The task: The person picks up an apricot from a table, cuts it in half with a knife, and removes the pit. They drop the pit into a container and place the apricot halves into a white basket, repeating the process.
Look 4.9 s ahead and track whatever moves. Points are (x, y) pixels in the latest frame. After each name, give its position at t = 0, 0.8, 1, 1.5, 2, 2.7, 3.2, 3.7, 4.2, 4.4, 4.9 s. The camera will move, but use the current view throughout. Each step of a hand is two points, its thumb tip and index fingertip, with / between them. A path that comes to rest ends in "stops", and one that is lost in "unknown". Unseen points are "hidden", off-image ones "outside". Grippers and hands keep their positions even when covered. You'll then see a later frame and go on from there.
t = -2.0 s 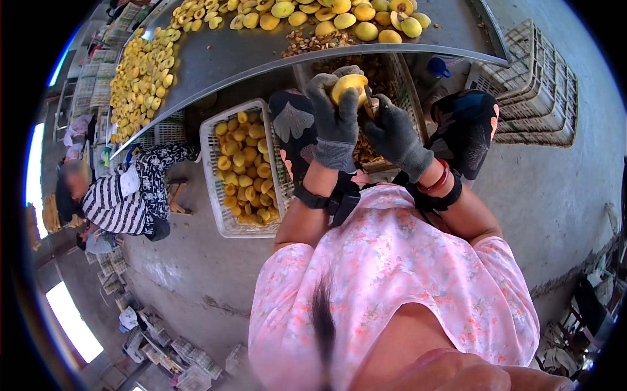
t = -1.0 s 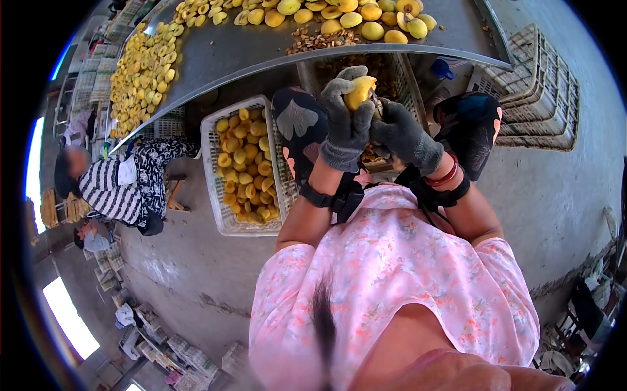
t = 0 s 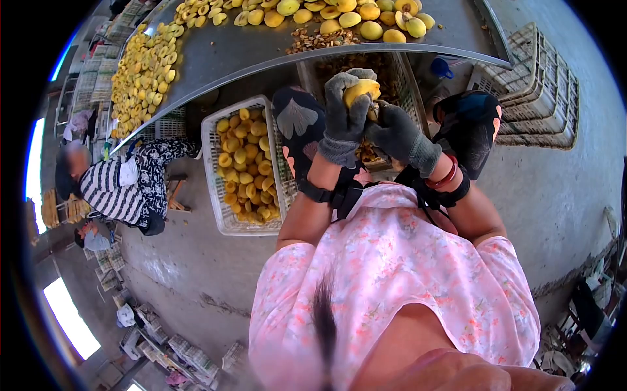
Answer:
small pitting knife: (373, 110) (376, 115) (376, 113) (366, 120) (364, 118) (367, 120) (363, 128) (361, 132) (360, 138) (358, 137) (363, 122)
yellow apricot half: (362, 92) (366, 97) (369, 96) (363, 100) (360, 98) (363, 99) (360, 108) (360, 113) (361, 119) (359, 117) (339, 105)
left hand: (368, 97)/(356, 81) (370, 102)/(361, 85) (361, 98)/(367, 83) (327, 84)/(363, 84) (325, 84)/(359, 83) (337, 88)/(364, 87) (334, 88)/(369, 97) (344, 93)/(370, 104) (350, 100)/(368, 111) (349, 96)/(368, 108) (318, 79)/(346, 92)
right hand: (364, 127)/(363, 132) (370, 128)/(368, 133) (370, 132)/(369, 137) (358, 136)/(360, 135) (359, 136)/(360, 136) (357, 139)/(361, 130) (353, 141)/(360, 146) (356, 149)/(355, 149) (356, 151)/(352, 154) (357, 157)/(351, 148) (363, 143)/(362, 133)

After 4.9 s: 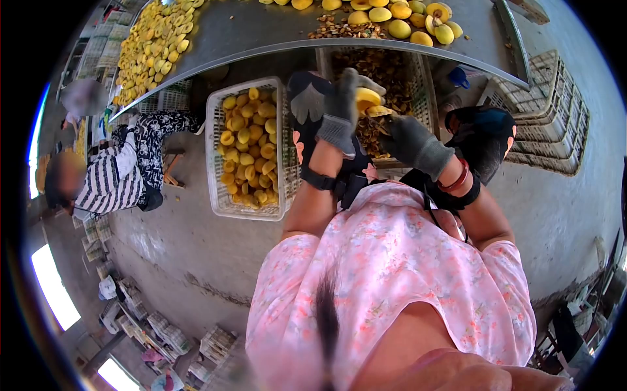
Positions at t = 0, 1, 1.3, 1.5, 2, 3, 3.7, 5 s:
small pitting knife: (384, 119) (402, 118) (400, 120) (397, 122) (401, 79) (406, 80) (398, 79) (401, 111)
yellow apricot half: hidden hidden hidden hidden hidden (318, 3) (375, 60) (405, 91)
left hand: (351, 68)/(374, 86) (266, 109)/(256, 107) (277, 107)/(268, 102) (275, 106)/(269, 99) (276, 1)/outside (325, 7)/outside (359, 43)/(373, 41) (391, 70)/(410, 82)
right hand: (382, 140)/(381, 130) (397, 124)/(396, 121) (399, 136)/(401, 136) (393, 138)/(393, 129) (393, 85)/(396, 80) (399, 86)/(404, 80) (390, 93)/(398, 83) (392, 129)/(385, 129)

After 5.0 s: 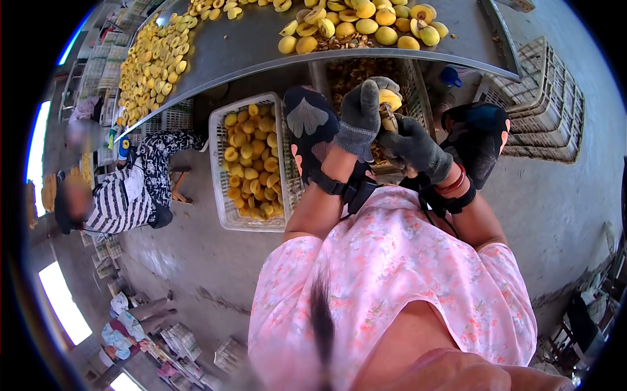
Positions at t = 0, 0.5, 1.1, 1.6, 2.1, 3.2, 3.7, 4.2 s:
small pitting knife: (388, 119) (376, 124) (385, 120) (387, 114) (374, 96) (385, 102) (379, 107) (365, 121)
yellow apricot half: (389, 100) (307, 93) hidden hidden hidden hidden hidden hidden
yellow apricot half: (287, 45) (287, 45) (287, 45) (285, 32) (346, 71) (367, 86) (367, 86) (361, 98)
left hand: (372, 81)/(394, 90) (276, 80)/(306, 81) (281, 49)/(273, 41) (295, 36)/(280, 23) (351, 86)/(342, 51) (373, 107)/(363, 76) (367, 100)/(369, 74) (328, 84)/(369, 89)
right hand: (380, 137)/(374, 138) (372, 144)/(375, 141) (382, 131)/(388, 125) (382, 125)/(385, 113) (365, 112)/(366, 109) (374, 110)/(369, 106) (373, 121)/(371, 127) (360, 141)/(354, 139)

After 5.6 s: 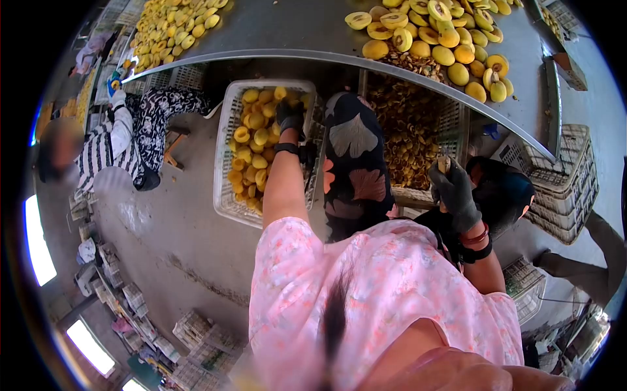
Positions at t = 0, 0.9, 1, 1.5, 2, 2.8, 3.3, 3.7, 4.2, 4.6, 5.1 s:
small pitting knife: (444, 165) (484, 267) (481, 259) (468, 168) (474, 171) (472, 182) (460, 184) (459, 189) (453, 197) (444, 193) (443, 190)
yellow apricot half: (358, 20) (359, 19) (359, 21) (389, 44) (470, 167) (486, 189) (482, 184) (474, 181) (468, 187) (466, 190) (462, 181)
left hand: (301, 102)/(286, 98) (361, 23)/(342, 11) (365, 27)/(346, 15) (385, 41)/(387, 39) (458, 143)/(471, 133) (476, 174)/(489, 162) (477, 162)/(485, 164) (467, 153)/(478, 163) (462, 162)/(472, 169) (464, 170)/(471, 176) (463, 161)/(468, 170)
right hand: (434, 170)/(432, 171) (471, 229)/(481, 208) (468, 233)/(478, 212) (457, 192)/(469, 176) (467, 185)/(479, 175) (461, 192)/(463, 184) (446, 195)/(449, 179) (449, 204)/(442, 200) (441, 213)/(437, 217) (436, 207)/(435, 206) (428, 212)/(431, 207)

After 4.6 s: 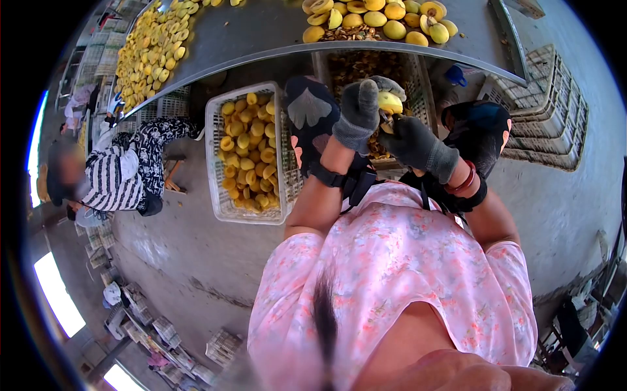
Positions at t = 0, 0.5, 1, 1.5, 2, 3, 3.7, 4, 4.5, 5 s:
small pitting knife: (386, 123) (384, 121) (383, 132) (386, 104) (395, 97) (386, 85) (388, 80) (388, 86) (399, 89) (398, 86)
yellow apricot half: (389, 103) (385, 98) (389, 111) (286, 87) hidden hidden hidden hidden hidden hidden
orange-yellow apricot half: (312, 34) (312, 34) (312, 34) (312, 34) (312, 34) (315, 30) (323, 34) (365, 63) (372, 77) (381, 94)
left hand: (368, 80)/(398, 94) (371, 77)/(394, 91) (387, 89)/(397, 103) (246, 80)/(283, 70) (265, 91)/(256, 91) (320, 30)/(306, 24) (309, 23)/(320, 22) (351, 48)/(370, 49) (359, 59)/(378, 60) (363, 67)/(387, 79)
right hand: (380, 137)/(383, 139) (375, 145)/(380, 142) (375, 146)/(377, 146) (376, 111)/(385, 104) (387, 106)/(400, 112) (384, 94)/(393, 86) (386, 91)/(392, 79) (384, 103)/(383, 85) (391, 98)/(390, 95) (388, 97)/(398, 73)

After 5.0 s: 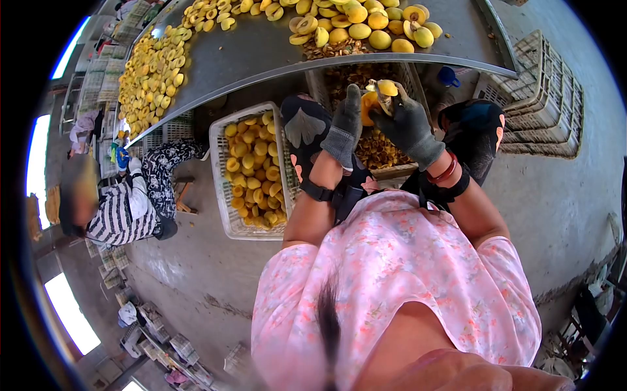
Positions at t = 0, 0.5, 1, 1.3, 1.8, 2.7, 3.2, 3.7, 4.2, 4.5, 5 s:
small pitting knife: (383, 99) (381, 48) (379, 86) (383, 96) (386, 106) (373, 128) (372, 135) (374, 130) (377, 119) (375, 112) (368, 99)
orange-yellow apricot half: (369, 108) (373, 106) (354, 93) (367, 108) (364, 108) (369, 108) (332, 100) hidden hidden hidden hidden
yellow apricot half: (300, 38) (300, 38) (300, 38) (300, 38) (300, 38) (300, 38) (300, 38) (300, 38) (300, 37) (301, 40) (347, 84)
left hand: (348, 84)/(375, 92) (352, 81)/(377, 95) (364, 96)/(360, 79) (379, 109)/(373, 92) (373, 104)/(368, 97) (355, 93)/(370, 99) (303, 87)/(334, 88) (248, 111)/(237, 116) (304, 37)/(289, 37) (304, 38)/(294, 35) (327, 78)/(342, 67)
right hand: (374, 111)/(382, 86) (369, 56)/(378, 38) (372, 103)/(371, 86) (372, 115)/(370, 99) (383, 120)/(383, 103) (365, 143)/(363, 127) (368, 152)/(365, 146) (373, 140)/(377, 133) (373, 129)/(379, 121) (373, 125)/(375, 115) (365, 114)/(367, 97)

